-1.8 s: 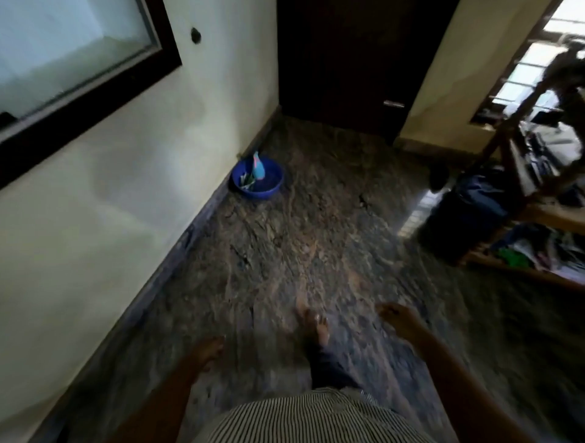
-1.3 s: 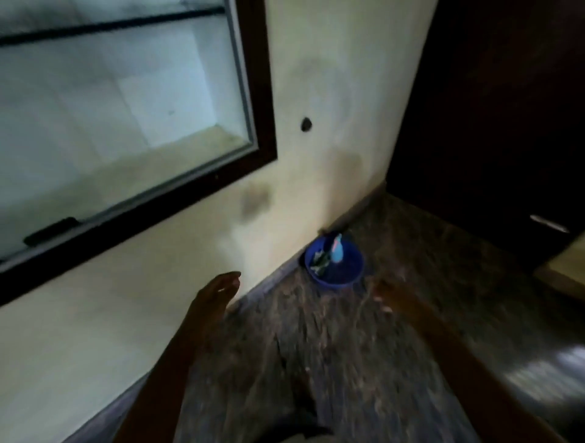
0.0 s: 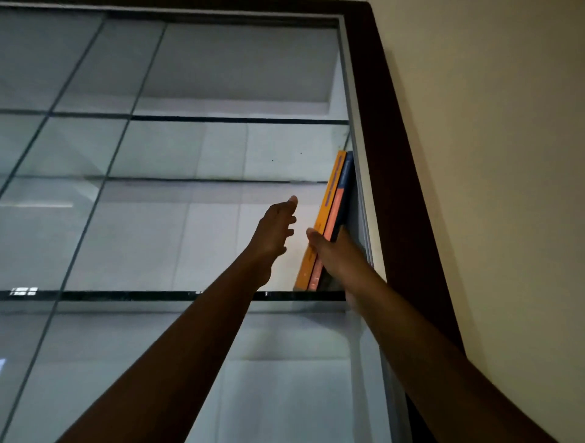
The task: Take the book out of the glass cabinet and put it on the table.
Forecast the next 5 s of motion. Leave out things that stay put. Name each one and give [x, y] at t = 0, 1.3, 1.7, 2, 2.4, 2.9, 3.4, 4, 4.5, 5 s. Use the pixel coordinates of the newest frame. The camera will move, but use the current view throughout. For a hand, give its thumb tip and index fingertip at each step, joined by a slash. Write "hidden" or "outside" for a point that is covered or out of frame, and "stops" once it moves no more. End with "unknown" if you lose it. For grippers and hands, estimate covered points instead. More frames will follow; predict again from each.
blue book with orange spine: [321, 219] [288, 235] [289, 225] [270, 198] [128, 183] hidden hidden hidden hidden hidden
dark blue physics book: [334, 216] [332, 209] [332, 206] [315, 196] [292, 190] hidden hidden hidden hidden hidden
left hand: [295, 197]/[299, 206] [276, 196]/[276, 218] [291, 222]/[265, 211] [268, 191]/[241, 169] [112, 97]/[107, 72] unknown
right hand: [306, 229]/[333, 218] [306, 215]/[338, 187] [313, 219]/[338, 191] [318, 178]/[330, 148] [306, 116]/[325, 95] unknown

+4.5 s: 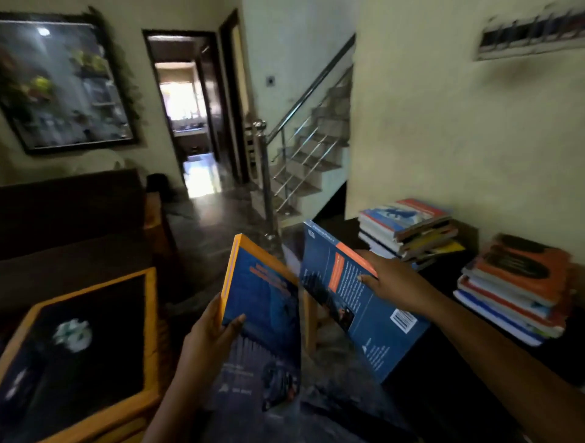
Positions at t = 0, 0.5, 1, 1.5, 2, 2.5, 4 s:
blue book with orange spine: [256, 336] [320, 209] [321, 197] [328, 196] [323, 188] [314, 189] [398, 215]
dark blue physics book: [356, 300] [390, 188] [390, 207] [386, 211] [381, 204] [371, 193] hidden
left hand: [255, 304]/[245, 281] [316, 194]/[320, 191] [318, 183]/[324, 184] [326, 187]/[333, 181] [320, 177]/[330, 175] [311, 180]/[320, 178] [395, 198]/[401, 203]
right hand: [358, 268]/[351, 242] [398, 173]/[403, 160] [373, 229]/[379, 219] [398, 227]/[400, 235] [376, 222]/[386, 225] [342, 205]/[338, 216] [416, 212]/[427, 221]

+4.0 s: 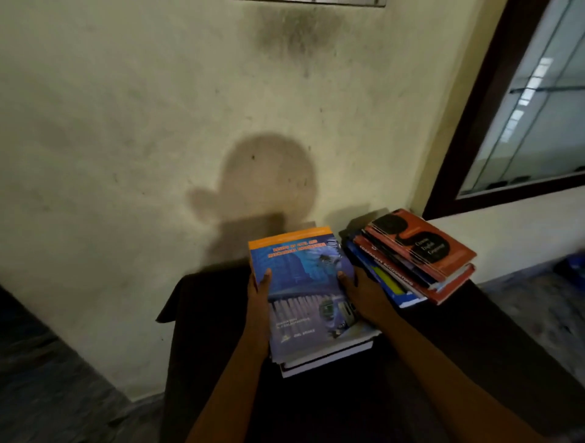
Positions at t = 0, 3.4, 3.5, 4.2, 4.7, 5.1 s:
green and white striped cloth: hidden outside outside outside [578, 275] outside
left hand: [279, 274]/[268, 269] outside outside outside outside outside
right hand: [337, 271]/[342, 269] outside outside outside outside/[577, 281] outside

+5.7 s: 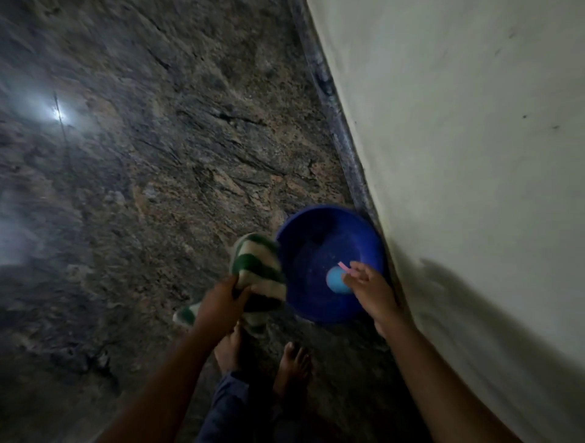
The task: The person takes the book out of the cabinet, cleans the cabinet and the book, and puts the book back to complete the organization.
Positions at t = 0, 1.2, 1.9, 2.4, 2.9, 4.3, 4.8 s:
green and white striped cloth: [253, 276] outside outside outside outside hidden hidden
blue spray bottle with pink nozzle: [340, 279] [188, 252] [3, 78] [62, 121] [57, 119] stops
left hand: [250, 284]/[243, 283] outside outside outside outside unknown
right hand: [340, 274]/[343, 262] [134, 233]/[161, 221] outside [26, 107]/[47, 103] outside unknown

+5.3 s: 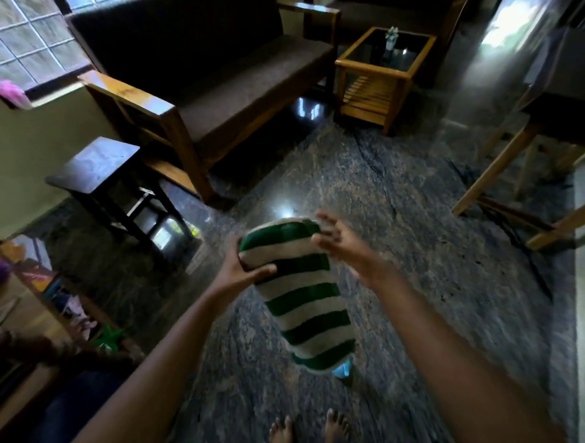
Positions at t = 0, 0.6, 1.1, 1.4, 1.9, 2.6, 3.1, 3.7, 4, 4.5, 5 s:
green and white striped cloth: [298, 292] [269, 303] [294, 262] [300, 274] [320, 306] [319, 332] [306, 348] [304, 334] [306, 329] [303, 321] [298, 317]
blue spray bottle with pink nozzle: [342, 370] [342, 370] [342, 370] [342, 370] [342, 370] [342, 370] [342, 370] [336, 359] [341, 364] [336, 364] [338, 371]
left hand: [280, 278]/[269, 259] [259, 275]/[254, 277] [290, 255]/[274, 231] [295, 279]/[284, 246] [311, 307]/[301, 276] [321, 333]/[325, 337] [307, 347]/[307, 344] [304, 332]/[307, 330] [301, 320]/[309, 323] [297, 313]/[306, 315] [292, 309]/[301, 310]
right hand: [306, 259]/[305, 246] [292, 282]/[292, 282] [325, 255]/[330, 242] [323, 269]/[318, 268] [338, 301]/[349, 287] [318, 357]/[318, 341] [337, 381]/[350, 353] [329, 355]/[324, 341] [323, 353]/[326, 350] [317, 339]/[325, 346] [317, 343]/[322, 349]

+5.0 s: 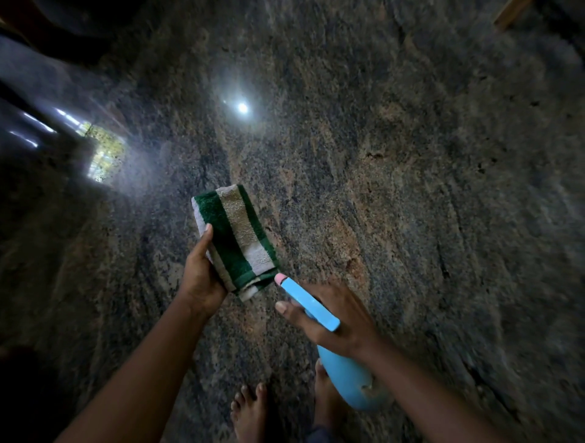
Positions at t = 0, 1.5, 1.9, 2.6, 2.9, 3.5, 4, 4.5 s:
green and white striped cloth: [236, 241] [246, 252] [248, 263] [209, 348] [227, 399] hidden hidden hidden
blue spray bottle with pink nozzle: [336, 352] [323, 347] [311, 358] [315, 391] [324, 407] [324, 407] hidden hidden
left hand: [216, 226]/[242, 225] [227, 240]/[253, 239] [231, 253]/[254, 252] [191, 341]/[213, 338] [205, 384]/[227, 382] unknown
right hand: [278, 306]/[294, 306] [273, 324]/[286, 309] [266, 348]/[280, 331] [307, 406]/[307, 365] [336, 431]/[336, 394] unknown

